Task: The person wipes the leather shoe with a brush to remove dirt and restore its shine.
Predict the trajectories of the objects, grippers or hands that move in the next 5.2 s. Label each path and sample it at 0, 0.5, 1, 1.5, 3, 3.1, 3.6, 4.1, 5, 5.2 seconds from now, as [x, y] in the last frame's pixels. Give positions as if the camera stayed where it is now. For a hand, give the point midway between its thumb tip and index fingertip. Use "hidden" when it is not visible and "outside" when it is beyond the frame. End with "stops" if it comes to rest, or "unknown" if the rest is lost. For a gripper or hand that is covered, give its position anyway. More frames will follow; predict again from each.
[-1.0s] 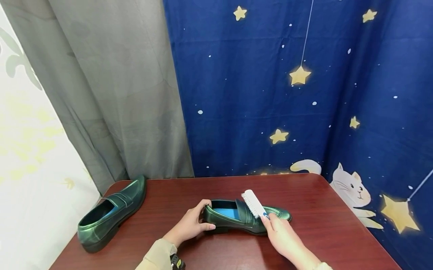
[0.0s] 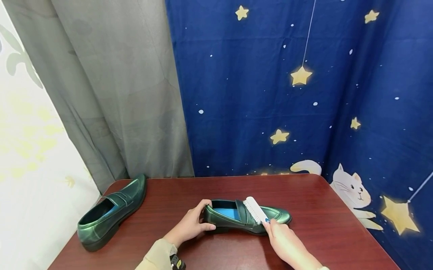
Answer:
white shoe brush: [258, 212] [272, 214] [277, 214] [286, 213] [297, 211] [297, 211] [296, 209] stops
left hand: [210, 218] [210, 217] [205, 197] [205, 197] [210, 209] [212, 211] [216, 217] [216, 218] [213, 219] [209, 219]
right hand: [264, 228] [278, 230] [285, 230] [292, 229] [301, 231] [301, 230] [299, 229] [298, 228] stops

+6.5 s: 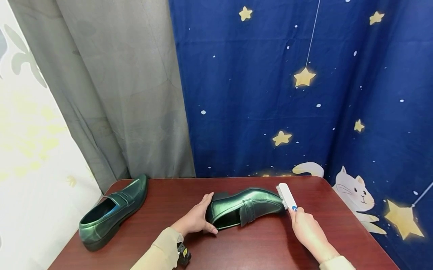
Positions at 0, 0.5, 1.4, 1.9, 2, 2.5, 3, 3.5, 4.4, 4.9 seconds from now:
white shoe brush: [288, 198] [281, 195] [275, 192] [270, 192] [270, 192] [267, 191] [252, 195] [247, 196] [238, 201] [228, 205]
right hand: [290, 215] [285, 213] [279, 210] [275, 207] [274, 207] [271, 206] [257, 210] [253, 210] [243, 213] [234, 218]

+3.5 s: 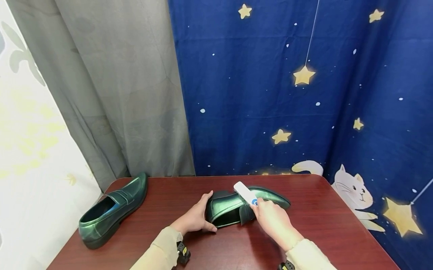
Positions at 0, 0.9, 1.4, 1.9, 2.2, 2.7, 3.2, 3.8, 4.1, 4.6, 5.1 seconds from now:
green leather loafer: [245, 207] [251, 200] [248, 204] [247, 205] [247, 205] [247, 205] [247, 204] [247, 202] [247, 199] [240, 208] [245, 206]
white shoe brush: [246, 194] [237, 199] [228, 204] [217, 209] [216, 210] [216, 208] [219, 205] [225, 200] [229, 197] [237, 194] [248, 190]
right hand: [252, 208] [243, 211] [233, 216] [224, 223] [223, 225] [223, 223] [225, 219] [231, 215] [235, 210] [243, 207] [253, 203]

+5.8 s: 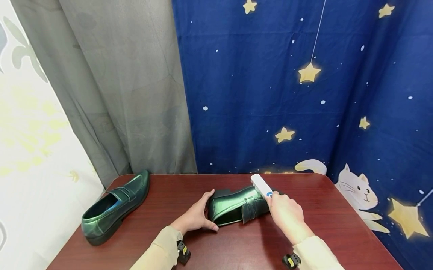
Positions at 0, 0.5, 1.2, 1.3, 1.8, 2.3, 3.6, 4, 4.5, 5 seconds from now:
white shoe brush: [262, 187] [272, 189] [278, 192] [279, 193] [284, 196] [289, 200] [294, 204] [293, 204] [289, 202] [283, 198]
right hand: [268, 202] [277, 205] [284, 209] [285, 210] [289, 214] [294, 218] [299, 224] [297, 224] [293, 220] [287, 216]

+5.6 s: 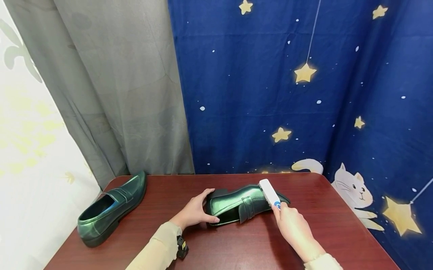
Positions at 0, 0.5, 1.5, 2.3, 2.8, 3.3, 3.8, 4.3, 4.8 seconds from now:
white shoe brush: [271, 194] [260, 194] [245, 195] [235, 198] [226, 203] [217, 208] [215, 209] [216, 206] [219, 202]
right hand: [275, 211] [265, 210] [251, 210] [241, 214] [233, 219] [224, 223] [222, 224] [223, 219] [225, 216]

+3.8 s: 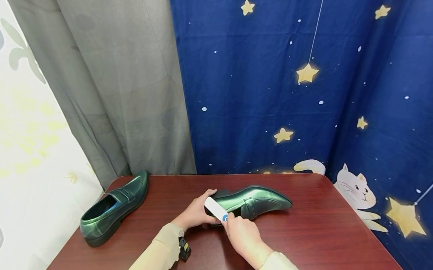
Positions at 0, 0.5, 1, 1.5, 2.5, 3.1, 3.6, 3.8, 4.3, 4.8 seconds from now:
white shoe brush: [216, 209] [218, 206] [221, 202] [232, 197] [241, 196] [248, 194] [262, 193] [267, 193] [276, 194] [284, 198]
right hand: [224, 224] [225, 220] [227, 216] [237, 211] [246, 209] [254, 208] [268, 207] [273, 208] [282, 211] [288, 214]

